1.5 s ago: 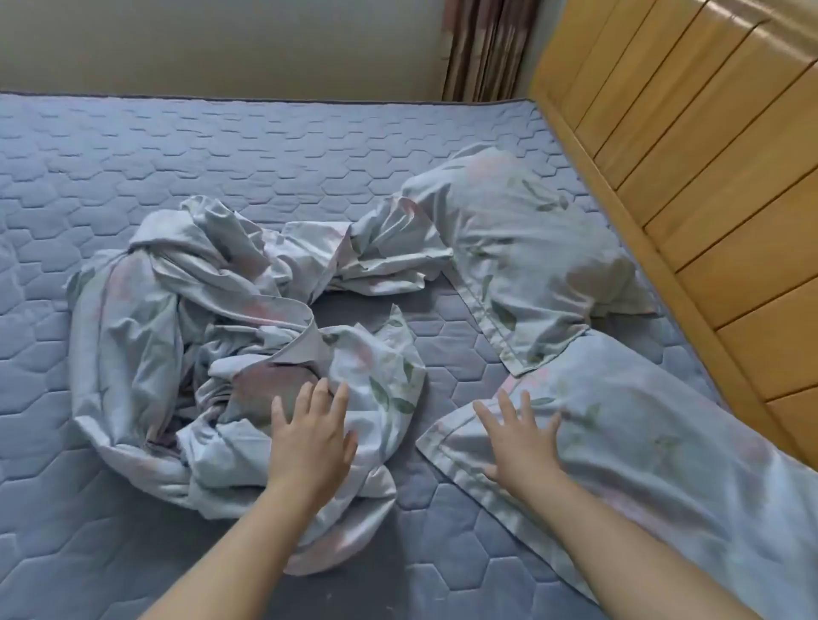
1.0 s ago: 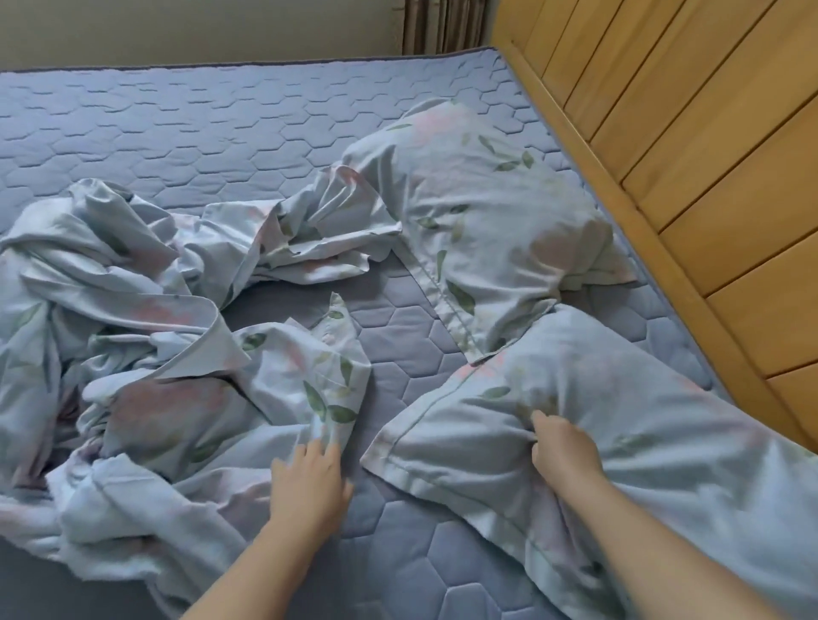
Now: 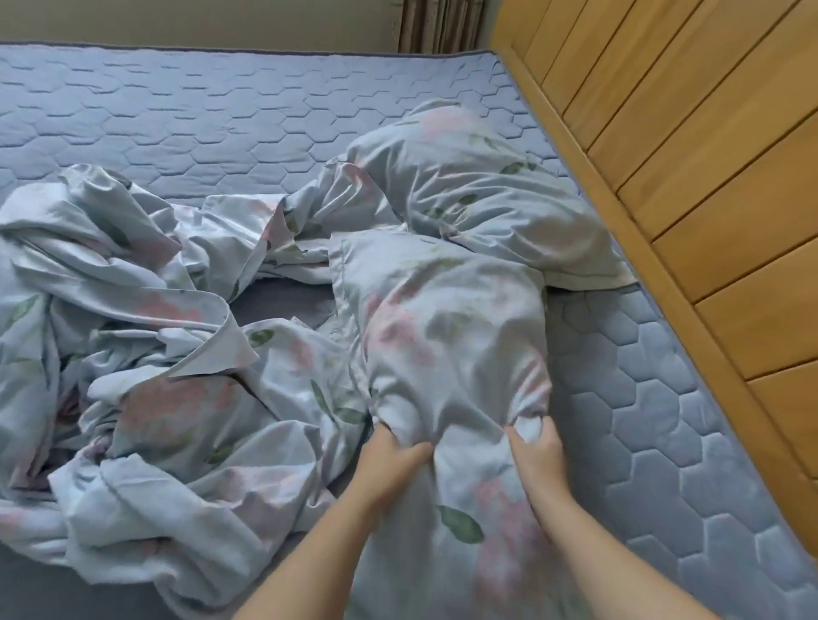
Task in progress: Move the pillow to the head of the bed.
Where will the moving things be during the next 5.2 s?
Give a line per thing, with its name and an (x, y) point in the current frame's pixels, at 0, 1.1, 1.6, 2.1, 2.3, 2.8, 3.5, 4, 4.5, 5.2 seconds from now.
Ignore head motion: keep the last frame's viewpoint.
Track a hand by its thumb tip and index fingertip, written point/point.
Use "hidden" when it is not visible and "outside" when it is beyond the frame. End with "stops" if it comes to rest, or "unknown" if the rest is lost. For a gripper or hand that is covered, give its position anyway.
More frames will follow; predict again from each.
floral pillow: (460, 428) (445, 256) stops
floral bed sheet: (160, 371) (160, 371) (151, 387) (136, 391) (127, 398) (112, 411) (87, 444) (79, 457) (44, 476) outside
left hand: (432, 446)/(414, 412) (324, 421)/(305, 383) (210, 518)/(205, 515) (150, 572)/(136, 554) (177, 504)/(172, 518) (147, 595)/(162, 594) outside outside outside/(116, 524) (469, 499)/(444, 586)
right hand: (506, 426)/(523, 420) (443, 382)/(455, 330) (396, 467)/(382, 433) (293, 456)/(292, 449) (222, 530)/(217, 532) (274, 562)/(261, 549) (219, 569)/(214, 551) (155, 607)/(173, 614) (241, 500)/(227, 538) outside

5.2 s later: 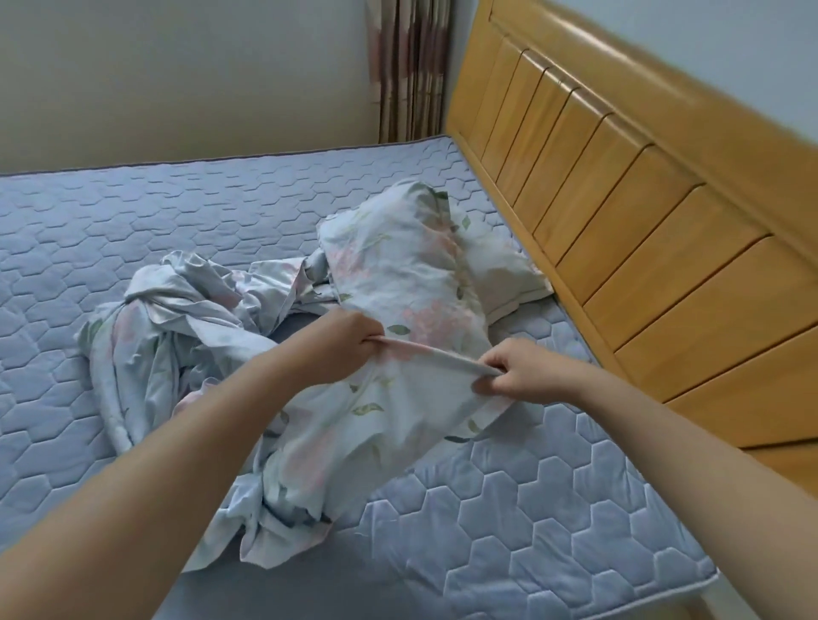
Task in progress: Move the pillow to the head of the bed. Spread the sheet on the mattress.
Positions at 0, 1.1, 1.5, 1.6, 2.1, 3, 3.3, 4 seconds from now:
floral pillow: (403, 268) (403, 268) (403, 268) (403, 268) (403, 268) (416, 131) (407, 208) (407, 208)
floral bed sheet: (262, 390) (364, 399) (385, 396) (382, 397) (386, 382) (404, 269) (409, 300) (500, 373)
left hand: (372, 338)/(366, 353) (483, 395)/(470, 396) (503, 389)/(487, 405) (483, 384)/(468, 398) (408, 318)/(377, 309) (421, 150)/(394, 140) (440, 238)/(432, 223) (584, 330)/(568, 343)
right hand: (475, 385)/(498, 392) (616, 389)/(627, 404) (626, 406)/(639, 418) (606, 395)/(615, 406) (482, 331)/(501, 331) (485, 160)/(504, 155) (486, 217)/(503, 212) (636, 347)/(644, 357)

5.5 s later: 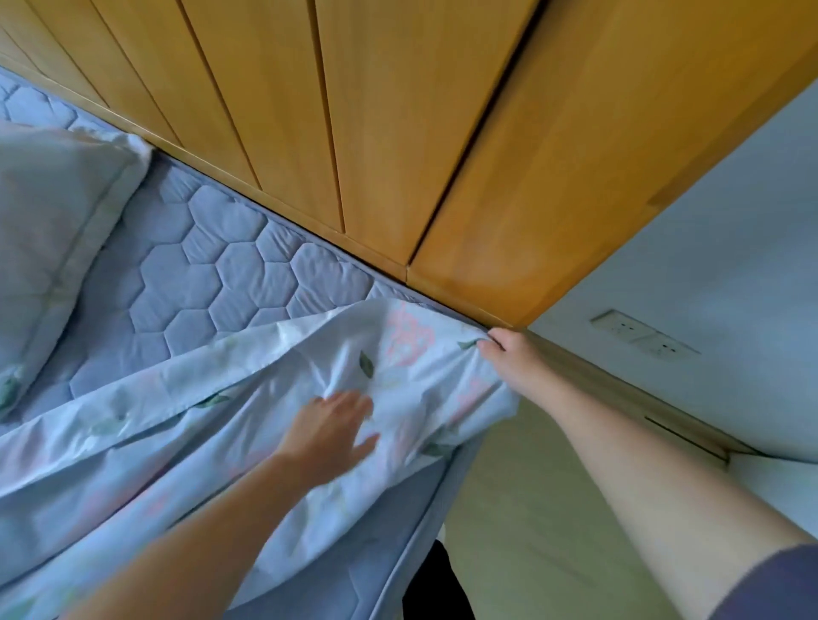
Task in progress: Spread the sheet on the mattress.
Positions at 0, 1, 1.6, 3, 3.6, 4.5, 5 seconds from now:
floral bed sheet: (236, 447) (287, 480) (331, 447) (230, 452) (168, 465) (146, 468) (135, 465)
left hand: (375, 439)/(363, 422) (472, 427)/(466, 442) (327, 304)/(325, 315) (363, 567)/(354, 519) (223, 537)/(236, 536) (184, 606)/(200, 611) (189, 615)/outside
right hand: (480, 337)/(495, 350) (523, 399)/(538, 405) (541, 339)/(541, 357) (520, 436)/(493, 437) (355, 528)/(358, 519) (289, 535)/(287, 518) (380, 559)/(374, 560)

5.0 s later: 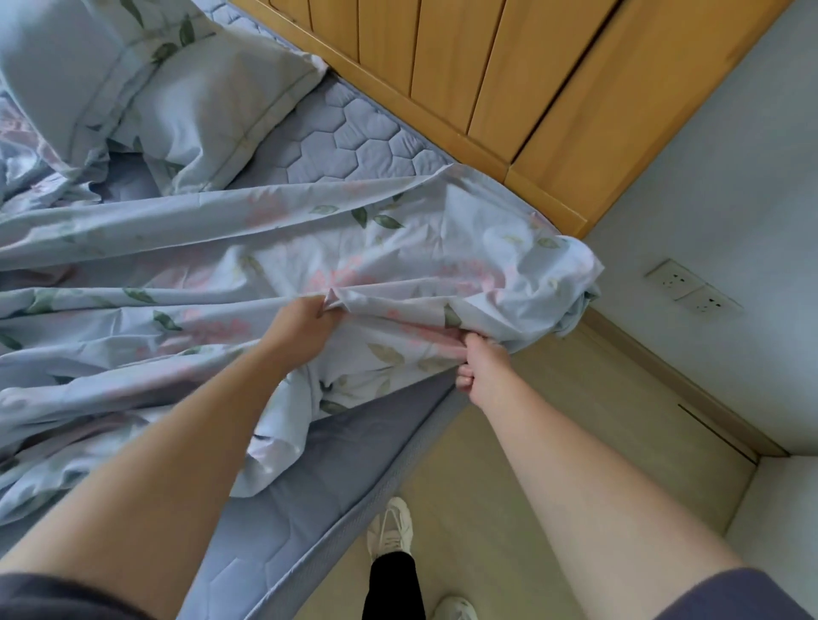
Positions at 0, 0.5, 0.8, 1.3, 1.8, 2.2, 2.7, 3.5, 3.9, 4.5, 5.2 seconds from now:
floral bed sheet: (243, 307) (286, 332) (284, 336) (284, 336) (346, 335) (349, 322) (357, 306) (374, 307) (376, 292) (328, 254) (355, 265)
left hand: (341, 303)/(334, 324) (420, 417)/(409, 422) (421, 372)/(420, 372) (370, 260)/(373, 266) (349, 196)/(350, 210) (348, 115)/(353, 122) (378, 131)/(389, 119) (401, 164)/(416, 143) (400, 163)/(411, 141) (430, 178)/(443, 155) (467, 229)/(494, 213)
right hand: (464, 338)/(459, 339) (524, 392)/(529, 394) (523, 347)/(541, 330) (491, 259)/(498, 248) (453, 174)/(448, 187) (450, 151)/(440, 150) (427, 157)/(432, 130) (422, 199)/(437, 177) (429, 180)/(450, 172) (466, 189)/(474, 192) (573, 244)/(570, 245)

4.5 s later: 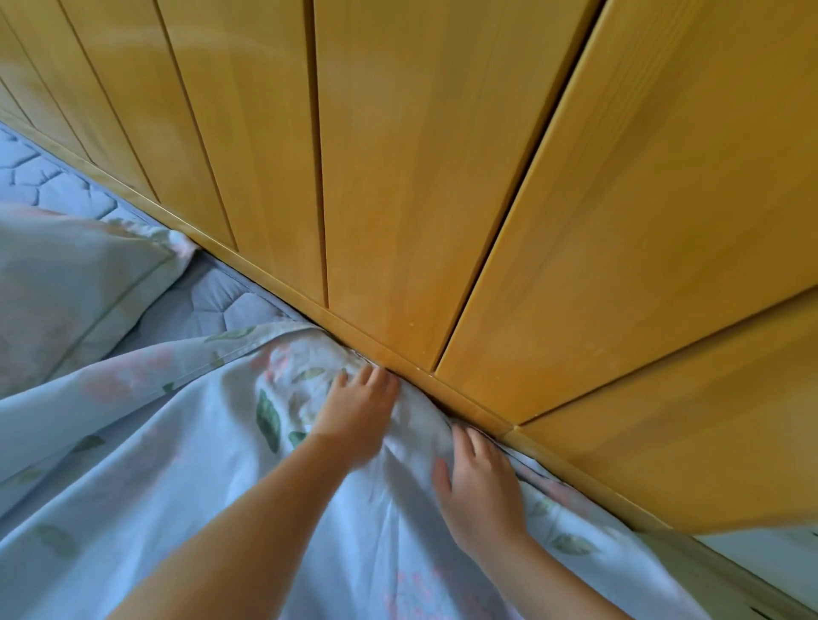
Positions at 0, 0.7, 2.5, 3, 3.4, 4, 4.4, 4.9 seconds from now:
floral bed sheet: (236, 467) (286, 494) (348, 511) (335, 519) (287, 495) (245, 470) (246, 471) (159, 503)
left hand: (374, 421)/(391, 376) (451, 520)/(491, 484) (309, 339)/(297, 338) (330, 371)/(300, 335) (267, 314)/(286, 338) (271, 336)/(290, 297) (269, 343)/(288, 324) (221, 509)/(231, 458)
right hand: (440, 460)/(450, 440) (634, 537)/(620, 522) (620, 527)/(624, 542) (555, 561)/(597, 536) (350, 429)/(350, 388) (305, 387)/(324, 363) (293, 388)/(311, 367) (355, 442)/(364, 387)

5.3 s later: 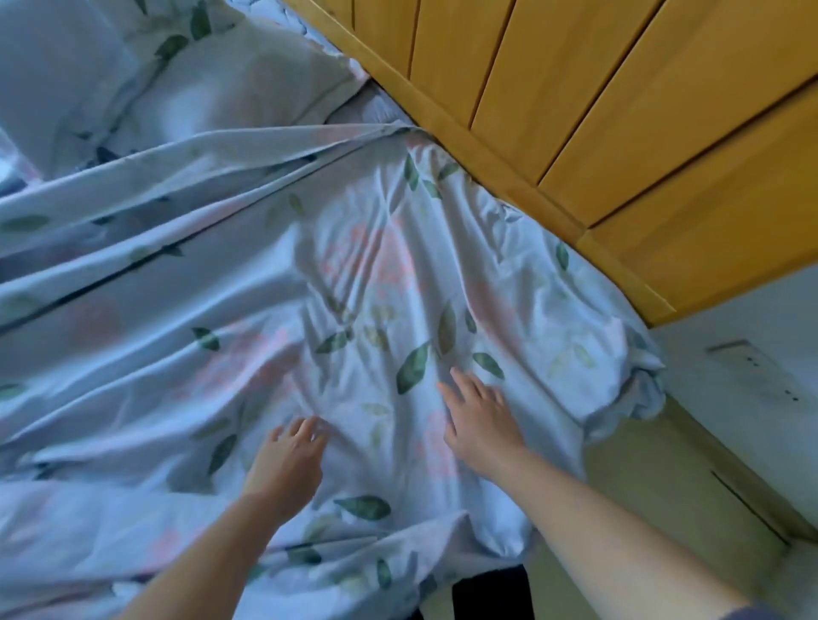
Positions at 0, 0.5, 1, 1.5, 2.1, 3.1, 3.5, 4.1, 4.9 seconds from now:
floral bed sheet: (281, 352) (238, 382) (140, 493) (17, 545) (131, 459) outside outside hidden hidden
left hand: (301, 478)/(313, 452) outside/(274, 606) outside outside outside outside unknown
right hand: (442, 416)/(440, 389) (409, 595)/(386, 539) outside outside/(397, 587) outside/(343, 578) outside outside unknown

